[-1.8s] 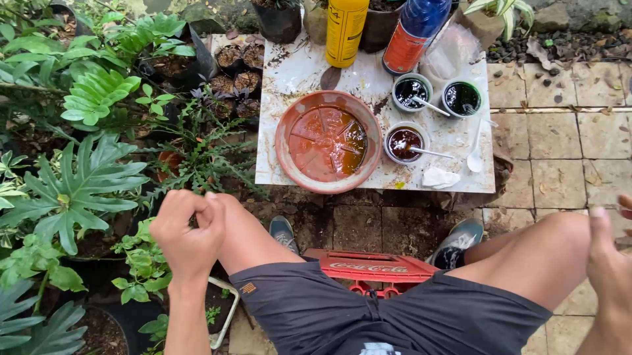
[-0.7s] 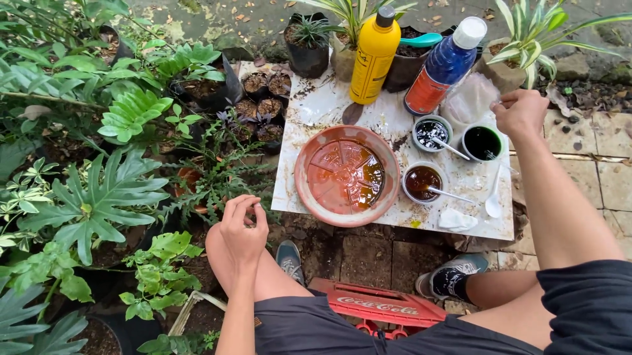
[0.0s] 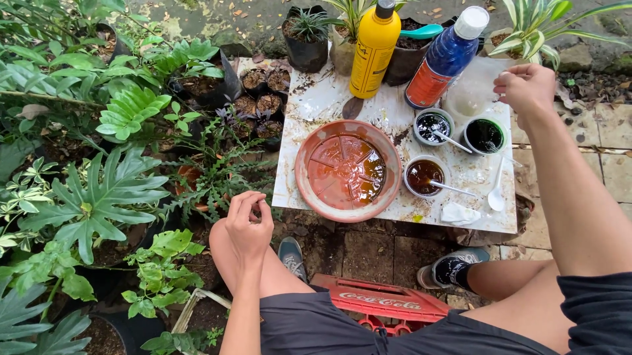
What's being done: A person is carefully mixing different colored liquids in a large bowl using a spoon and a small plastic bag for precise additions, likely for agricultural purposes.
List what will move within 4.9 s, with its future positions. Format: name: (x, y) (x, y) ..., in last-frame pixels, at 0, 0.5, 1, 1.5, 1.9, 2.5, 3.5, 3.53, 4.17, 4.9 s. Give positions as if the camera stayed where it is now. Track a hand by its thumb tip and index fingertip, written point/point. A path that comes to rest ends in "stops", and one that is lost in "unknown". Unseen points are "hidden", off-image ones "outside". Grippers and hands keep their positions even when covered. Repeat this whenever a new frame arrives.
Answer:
small clear plastic bag: (481, 81) (479, 84) (477, 84) (479, 82) (501, 94) (428, 195) (416, 188) (415, 187) (404, 179) (410, 172)
left hand: (259, 200)/(265, 196) (260, 200)/(265, 196) (262, 198)/(266, 195) (261, 199)/(266, 195) (272, 197)/(267, 188) (403, 200)/(380, 171) (431, 211)/(428, 155) (431, 210)/(426, 155) (409, 205)/(403, 179) (408, 198)/(404, 183)
right hand: (499, 78)/(502, 76) (498, 90)/(500, 92) (493, 89)/(483, 90) (489, 78)/(494, 86) (510, 91)/(505, 96) (446, 193)/(446, 192) (427, 196)/(415, 195) (427, 195)/(415, 195) (403, 190)/(409, 175) (408, 187)/(413, 170)

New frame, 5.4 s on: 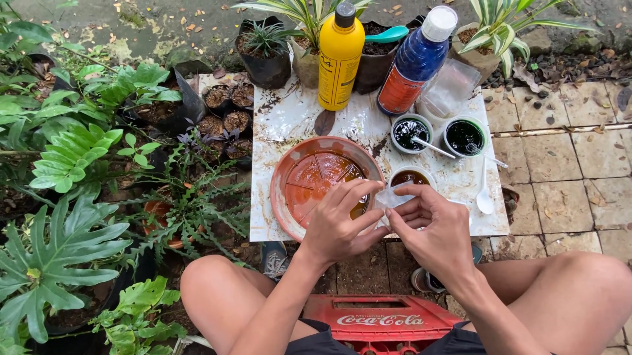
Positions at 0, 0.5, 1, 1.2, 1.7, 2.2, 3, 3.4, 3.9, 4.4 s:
small clear plastic bag: (392, 197) (387, 197) (394, 189) (396, 190) (390, 188) (389, 189) (386, 187) (377, 188) (371, 204) (371, 205)
left hand: (393, 222)/(380, 213) (393, 221)/(376, 219) (378, 210)/(377, 203) (380, 211)/(380, 205) (375, 209)/(374, 203) (374, 210)/(372, 204) (372, 213)/(365, 205) (370, 208)/(356, 193) (379, 215)/(365, 170) (377, 218)/(367, 171)
right hand: (390, 213)/(393, 194) (398, 205)/(399, 190) (436, 177)/(440, 171) (423, 183)/(419, 184) (418, 194)/(413, 194) (418, 195)/(413, 191) (416, 199)/(408, 200) (414, 202)/(411, 199) (380, 226)/(374, 205) (378, 225)/(372, 211)

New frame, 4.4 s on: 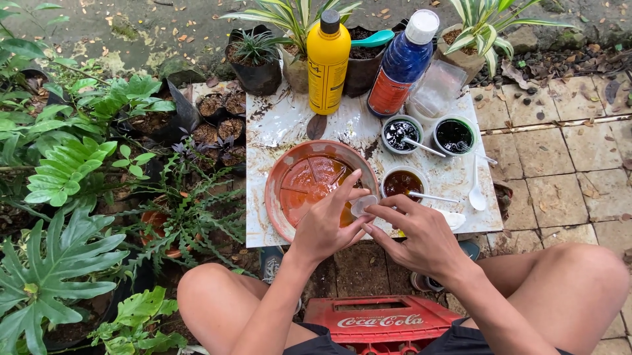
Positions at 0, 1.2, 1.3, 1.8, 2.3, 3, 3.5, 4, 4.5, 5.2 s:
small clear plastic bag: (363, 206) (362, 197) (357, 193) (352, 189) (350, 190) (354, 189) (349, 185) (357, 196) stops
white plastic spoon: (431, 196) (431, 196) (431, 196) (431, 196) (431, 196) (431, 196) (432, 195) (425, 179) (430, 173) (442, 174)
left hand: (370, 219)/(358, 172) (373, 210)/(363, 181) (369, 206)/(358, 179) (363, 203)/(353, 175) (364, 201)/(351, 174) (366, 199)/(356, 175) (363, 201)/(350, 173) (367, 206)/(360, 182) stops
right hand: (371, 225)/(365, 212) (410, 195)/(418, 174) (442, 182)/(454, 166) (496, 190)/(489, 184) (583, 204)/(557, 197) (525, 196)/(523, 183) (428, 199)/(441, 192) (421, 182)/(424, 177) (430, 173)/(427, 172) (458, 170)/(451, 171)

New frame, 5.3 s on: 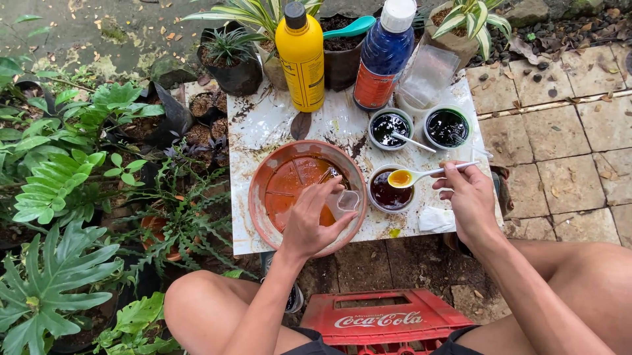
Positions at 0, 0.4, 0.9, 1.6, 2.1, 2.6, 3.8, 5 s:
white plastic spoon: (428, 174) (411, 174) (384, 182) (393, 178) (422, 173) (420, 177) (393, 176) (401, 168)
left hand: (356, 214)/(343, 179) (359, 215)/(340, 173) (359, 214)/(334, 168) (357, 213)/(339, 173) (355, 212)/(344, 177) (353, 211)/(343, 177) (355, 214)/(333, 169) (353, 211)/(326, 163)
right hand: (449, 166)/(443, 165) (430, 165)/(423, 167) (397, 174)/(390, 175) (412, 176)/(404, 172) (435, 168)/(435, 164) (432, 172)/(431, 170) (410, 169)/(408, 168) (421, 164)/(416, 159)

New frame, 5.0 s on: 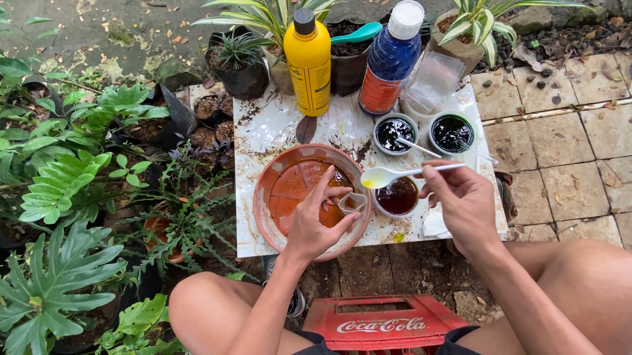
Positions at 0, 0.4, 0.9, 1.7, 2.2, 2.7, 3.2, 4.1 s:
white plastic spoon: (407, 173) (431, 173) (429, 179) (428, 183) (420, 175) (399, 181) (376, 199) (424, 173)
left hand: (358, 215)/(332, 167) (350, 209)/(324, 165) (351, 207)/(327, 166) (352, 209)/(329, 167) (360, 214)/(338, 175) stops
right hand: (427, 169)/(422, 164) (448, 168)/(447, 166) (443, 175)/(443, 171) (443, 176)/(441, 174) (439, 167)/(437, 168) (415, 174)/(411, 173) (383, 201)/(372, 195) (445, 168)/(442, 167)

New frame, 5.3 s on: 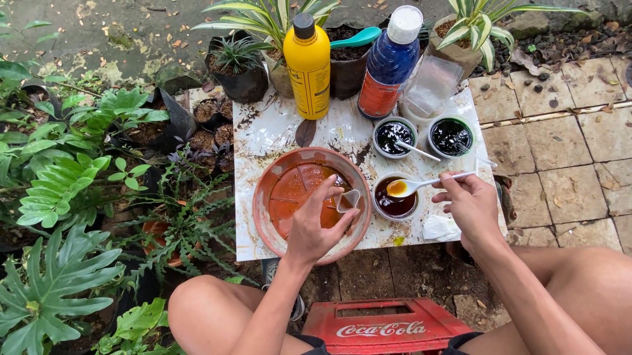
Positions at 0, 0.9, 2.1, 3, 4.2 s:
small clear plastic bag: (347, 201) (352, 206) (351, 204) (334, 193) (315, 187)
white plastic spoon: (427, 182) (400, 181) (407, 173) (418, 183) (419, 181)
left hand: (357, 213)/(335, 178) (359, 218)/(341, 180) (357, 216)/(333, 174) (339, 204)/(311, 165) (318, 196)/(285, 157)
right hand: (444, 177)/(441, 177) (418, 174)/(413, 174) (428, 172)/(422, 167) (429, 179)/(426, 177) (422, 182)/(441, 166)

